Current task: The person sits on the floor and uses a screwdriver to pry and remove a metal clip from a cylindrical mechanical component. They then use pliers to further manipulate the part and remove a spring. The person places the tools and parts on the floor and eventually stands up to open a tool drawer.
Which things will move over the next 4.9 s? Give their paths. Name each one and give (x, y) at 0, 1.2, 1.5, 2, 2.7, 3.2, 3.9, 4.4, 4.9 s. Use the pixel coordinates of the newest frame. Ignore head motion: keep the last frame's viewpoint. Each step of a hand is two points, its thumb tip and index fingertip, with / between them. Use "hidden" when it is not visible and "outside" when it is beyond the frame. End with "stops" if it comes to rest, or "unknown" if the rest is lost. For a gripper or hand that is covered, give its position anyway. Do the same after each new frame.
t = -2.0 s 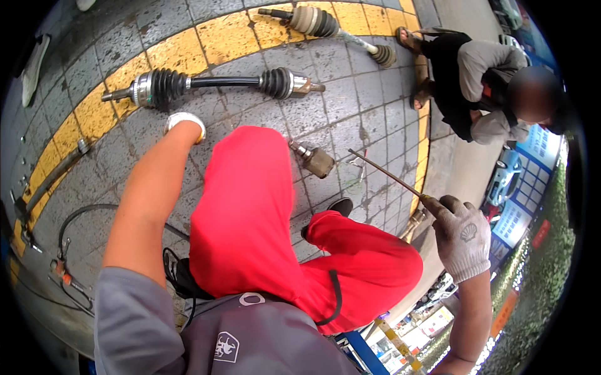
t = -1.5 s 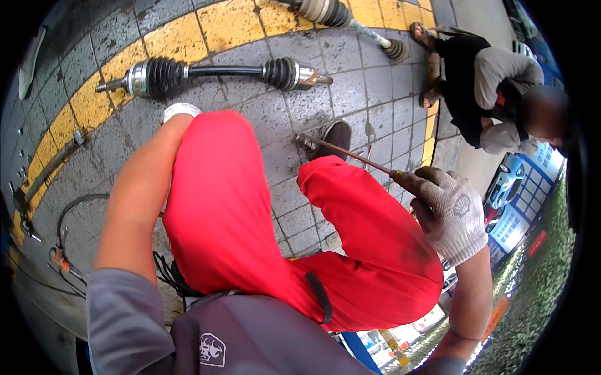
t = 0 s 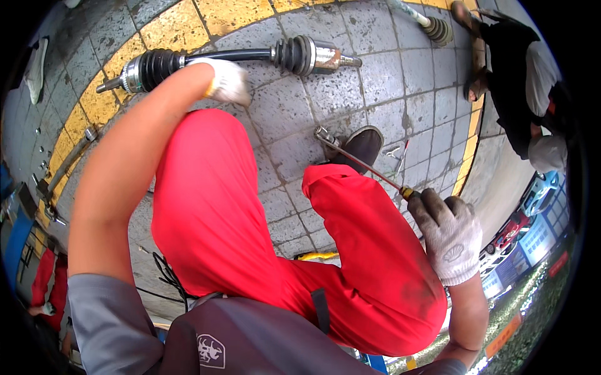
long green-handled screwdriver: (386, 179) (369, 170) (390, 187) (388, 189) (391, 177) (398, 187) (385, 192) (389, 220) (378, 225)
left hand: (247, 108)/(234, 92) (406, 203)/(412, 194) (407, 204)/(419, 198) (409, 212)/(417, 201) (420, 198)/(426, 185) (419, 204)/(430, 194) (414, 230)/(427, 212) (389, 225)/(398, 206) (382, 226)/(390, 202)
right hand: (427, 222)/(418, 198) (477, 183)/(476, 162) (536, 225)/(541, 203) (474, 201)/(471, 178) (483, 185)/(477, 161) (526, 192)/(534, 163) (416, 249)/(429, 208) (392, 242)/(400, 203) (384, 243)/(394, 201)

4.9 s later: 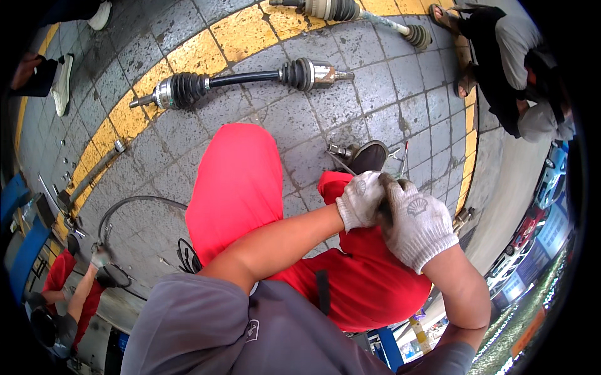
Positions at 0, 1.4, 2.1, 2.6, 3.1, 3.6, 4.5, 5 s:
long green-handled screwdriver: (381, 206) (335, 167) (428, 200) (378, 198) (404, 217) stops
metal CV joint housing with splined shaft: (347, 153) (347, 153) (351, 154) (355, 154) (364, 191) (383, 187) (388, 213) (390, 211)
small wire circlip: hidden hidden hidden hidden hidden (383, 165) (405, 188) (407, 187)
left hand: (387, 212)/(391, 188) (398, 185)/(399, 174) (351, 151)/(332, 157) (346, 139)/(341, 141) (368, 173)/(367, 158) (394, 181)/(391, 163) (403, 211)/(391, 206) (406, 209)/(395, 203)
right hand: (386, 218)/(390, 180) (374, 174)/(365, 145) (429, 230)/(432, 217) (376, 223)/(382, 216) (363, 206)/(367, 160) (379, 213)/(394, 161) (409, 196)/(410, 178) (403, 193)/(408, 177)

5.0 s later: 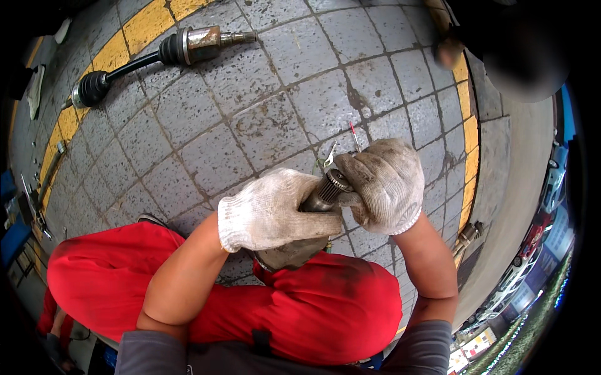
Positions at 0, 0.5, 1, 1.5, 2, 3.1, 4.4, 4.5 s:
metal CV joint housing with splined shaft: (300, 230) (306, 189) (308, 186) (298, 179) (277, 215) (286, 177) (282, 177) (261, 205)
small wire circlip: (340, 182) (331, 178) (317, 181) (305, 170) (298, 172) hidden hidden (284, 174)
left hand: (337, 225)/(322, 215) (318, 212)/(313, 188) (322, 200)/(316, 167) (307, 194)/(301, 177) (297, 205)/(288, 193) (287, 188)/(282, 183) (282, 187)/(272, 184) (281, 199)/(272, 193)
right hand: (338, 196)/(338, 159) (326, 195)/(323, 168) (322, 180)/(315, 180) (313, 167)/(307, 167) (301, 169)/(300, 166) (291, 158)/(288, 168) (285, 159)/(281, 165) (285, 160)/(282, 164)

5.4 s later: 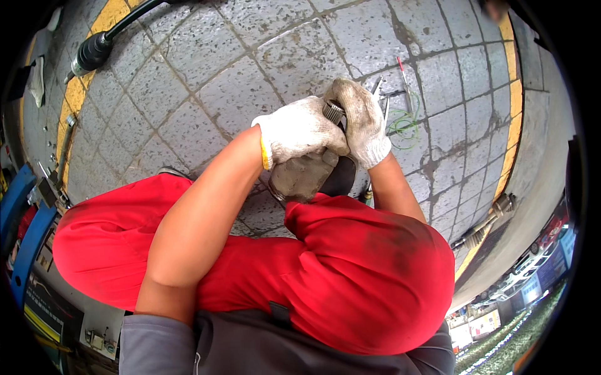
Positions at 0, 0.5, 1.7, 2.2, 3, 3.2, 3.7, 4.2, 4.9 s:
metal CV joint housing with splined shaft: (309, 164) (308, 171) (327, 116) (304, 154) (323, 95) (313, 93) (280, 127) (302, 128) (296, 126)
thin metal pick: (407, 86) (407, 86) (407, 86) (407, 86) (407, 86) (407, 86) (415, 80) (333, 99) (343, 96)
small red tip cap: (400, 64) (400, 64) (400, 64) (400, 64) (400, 64) (400, 64) (413, 64) (316, 85) (320, 76)
small wire circlip: (335, 107) (338, 117) (339, 102) (331, 106) (332, 87) (319, 84) (287, 77) (299, 77) (293, 83)
left hand: (344, 149)/(342, 139) (349, 165)/(353, 154) (337, 133)/(321, 119) (339, 146)/(330, 138) (329, 110)/(315, 104) (328, 105)/(304, 96) (302, 93)/(276, 91) (318, 94)/(289, 93) (310, 91)/(288, 87)
right hand: (330, 111)/(328, 85) (335, 111)/(329, 102) (340, 93)/(334, 89) (330, 101)/(332, 79) (346, 86)/(338, 78) (358, 90)/(356, 84) (406, 83)/(413, 80) (339, 113)/(337, 97) (345, 109)/(344, 95)

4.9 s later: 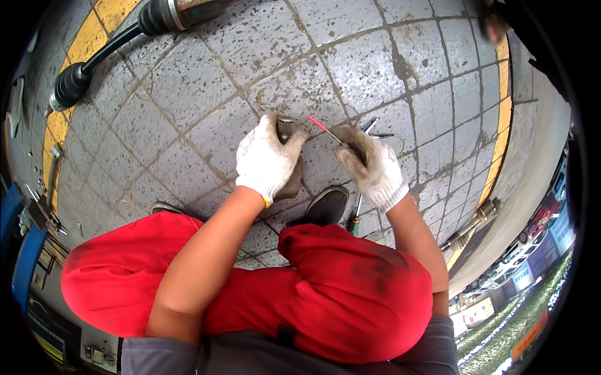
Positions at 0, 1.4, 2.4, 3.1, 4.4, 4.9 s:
metal CV joint housing with splined shaft: (290, 167) (313, 170) (301, 179) (298, 177) (302, 183) (298, 187)
thin metal pick: (338, 140) (331, 132) (318, 130) (316, 133) hidden (355, 137)
small red tip cap: (317, 124) (232, 102) stops
small wire circlip: (285, 121) (300, 118) (292, 118) (289, 119) hidden hidden
left hand: (304, 131)/(280, 124) (312, 137)/(288, 128) (302, 137)/(301, 128) (294, 134)/(289, 124) (296, 134)/(292, 124) (295, 146)/(289, 140)
right hand: (340, 154)/(338, 136) (334, 141)/(335, 134) (328, 139)/(324, 130) (320, 140)/(320, 134) (317, 139)/(316, 134) (350, 144)/(350, 131)

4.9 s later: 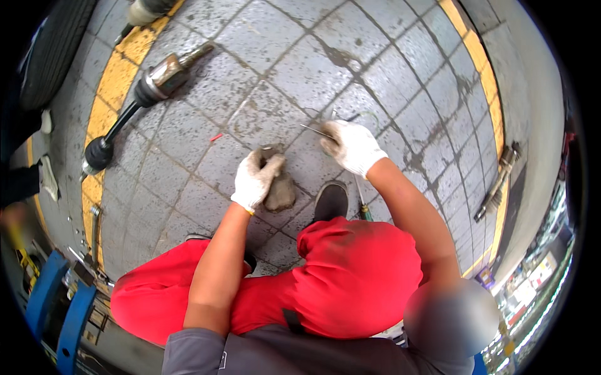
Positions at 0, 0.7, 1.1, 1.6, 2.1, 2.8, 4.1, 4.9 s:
thin metal pick: (317, 132) (308, 114) (308, 119) (313, 119) hidden hidden hidden hidden
small wire circlip: hidden hidden (220, 93) (215, 88) (243, 97) hidden hidden hidden
left hand: (281, 159)/(277, 156) (230, 85)/(211, 68) (238, 125)/(225, 109) (228, 98)/(216, 88) (239, 102)/(234, 88) (248, 346)/(249, 299) unknown
right hand: (324, 141)/(323, 131) (319, 141)/(320, 119) (316, 142)/(315, 125) (304, 152)/(306, 139) (299, 118)/(294, 101) (289, 283)/(280, 259) unknown

